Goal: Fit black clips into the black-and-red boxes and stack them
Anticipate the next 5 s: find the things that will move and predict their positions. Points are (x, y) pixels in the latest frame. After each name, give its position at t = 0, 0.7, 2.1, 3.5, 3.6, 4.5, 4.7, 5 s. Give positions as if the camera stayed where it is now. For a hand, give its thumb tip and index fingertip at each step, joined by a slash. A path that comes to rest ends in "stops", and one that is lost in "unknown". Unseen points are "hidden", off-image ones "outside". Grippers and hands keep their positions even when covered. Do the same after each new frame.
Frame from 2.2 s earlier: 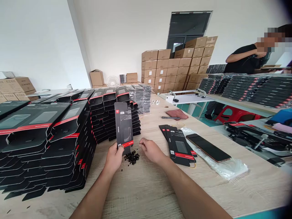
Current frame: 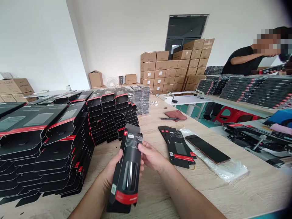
black-and-red box: (127, 168) (131, 158) (127, 175) (126, 184) (126, 182) (129, 179) (135, 172) (126, 150)
left hand: (123, 147)/(139, 159) (125, 147)/(142, 157) (123, 144)/(121, 136) (129, 151)/(130, 141) (128, 150)/(129, 141) (126, 148)/(125, 140) (123, 145)/(119, 138) (114, 139)/(108, 133)
right hand: (138, 144)/(133, 146) (142, 134)/(133, 137) (131, 144)/(129, 138) (138, 140)/(133, 145) (138, 138)/(130, 142) (134, 145)/(132, 141) (137, 141)/(133, 133) (134, 151)/(128, 144)

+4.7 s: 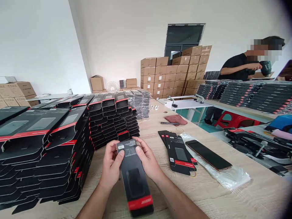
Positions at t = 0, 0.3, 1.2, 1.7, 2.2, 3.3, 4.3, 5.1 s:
black-and-red box: (135, 178) (127, 155) (147, 130) stops
black-and-red box: (179, 153) (179, 153) (179, 153) (179, 155) hidden (122, 132) (126, 133) (123, 181)
left hand: (123, 150)/(119, 143) (114, 143)/(109, 138) (122, 150)/(117, 137) (124, 154)/(124, 142) (125, 152)/(130, 151) (126, 153)/(127, 149) (130, 155)/(134, 154) (129, 156)/(137, 160)
right hand: (137, 147)/(133, 138) (134, 156)/(128, 149) (158, 128)/(163, 131) (181, 155)/(187, 148) unknown

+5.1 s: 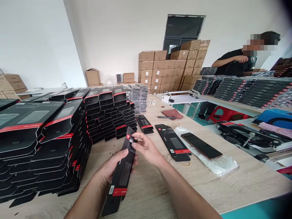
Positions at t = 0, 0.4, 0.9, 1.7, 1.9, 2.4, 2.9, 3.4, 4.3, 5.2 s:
black-and-red box: (122, 172) (125, 173) (126, 159) (126, 179) (125, 180) (128, 183) (125, 181) (123, 179) (149, 111) (141, 121)
left hand: (127, 148)/(136, 153) (122, 144)/(141, 157) (120, 141)/(123, 141) (126, 144)/(128, 142) (127, 146)/(130, 144) (131, 151)/(131, 140) (127, 147)/(128, 141) (125, 145)/(126, 141) (115, 138)/(110, 130) (118, 140)/(116, 134)
right hand: (134, 142)/(134, 135) (139, 144)/(134, 147) (128, 153)/(124, 150) (136, 137)/(134, 138) (136, 141)/(137, 142) (136, 145)/(138, 147) (137, 141)/(131, 142) (138, 143)/(129, 141) (150, 122)/(154, 112) (161, 128)/(169, 129)

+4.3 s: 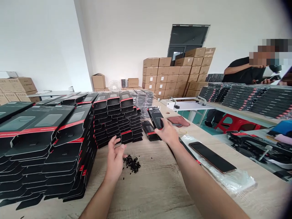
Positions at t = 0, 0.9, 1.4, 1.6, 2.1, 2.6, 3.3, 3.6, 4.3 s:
black-and-red box: (156, 118) (147, 127) stops
black-and-red box: (191, 153) (191, 153) (188, 153) (190, 155) (132, 137) (127, 132) (124, 132) (127, 133) (132, 156)
left hand: (122, 144)/(117, 135) (124, 146)/(123, 140) (127, 149)/(129, 148) (129, 150)/(132, 151) (136, 155)/(138, 151) (131, 155)/(131, 150) (131, 152)/(132, 149) (133, 155)/(136, 154) (128, 152)/(136, 146)
right hand: (156, 129)/(161, 119) (168, 136)/(176, 138) (184, 147)/(191, 154) (190, 147)/(198, 155) (145, 136)/(139, 146) (141, 158)/(139, 161) (145, 158)/(144, 159) (137, 154)/(135, 155) (138, 155)/(139, 161)

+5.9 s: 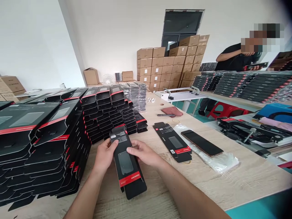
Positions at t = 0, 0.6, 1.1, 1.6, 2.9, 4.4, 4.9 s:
black-and-red box: (126, 161) (124, 177) (125, 183) (125, 183) (118, 138) hidden (137, 114)
left hand: (119, 140)/(119, 136) (125, 144)/(126, 141) (129, 151)/(132, 147) (130, 151)/(130, 140) (107, 135)/(103, 128) (116, 142)/(116, 134) (119, 145)/(122, 139)
right hand: (128, 148)/(127, 144) (135, 136)/(132, 137) (136, 138)/(136, 144) (134, 143)/(137, 147) (135, 149)/(126, 133) unknown

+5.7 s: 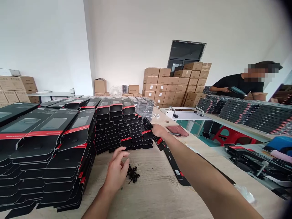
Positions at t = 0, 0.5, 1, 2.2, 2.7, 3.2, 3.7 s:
black-and-red box: (153, 132) (165, 127) (139, 147) (130, 139) (132, 137) (129, 137) (128, 172)
left hand: (127, 160)/(130, 157) (130, 159)/(132, 154) (136, 171)/(137, 168) (129, 159)/(129, 155) (131, 159)/(134, 158) (133, 160)/(135, 167) (120, 154)/(132, 151)
right hand: (149, 129)/(150, 128) (166, 124)/(164, 123) (145, 146)/(139, 145) (144, 170)/(141, 170) (136, 160)/(134, 162) (136, 157)/(135, 154) (134, 166)/(140, 170)

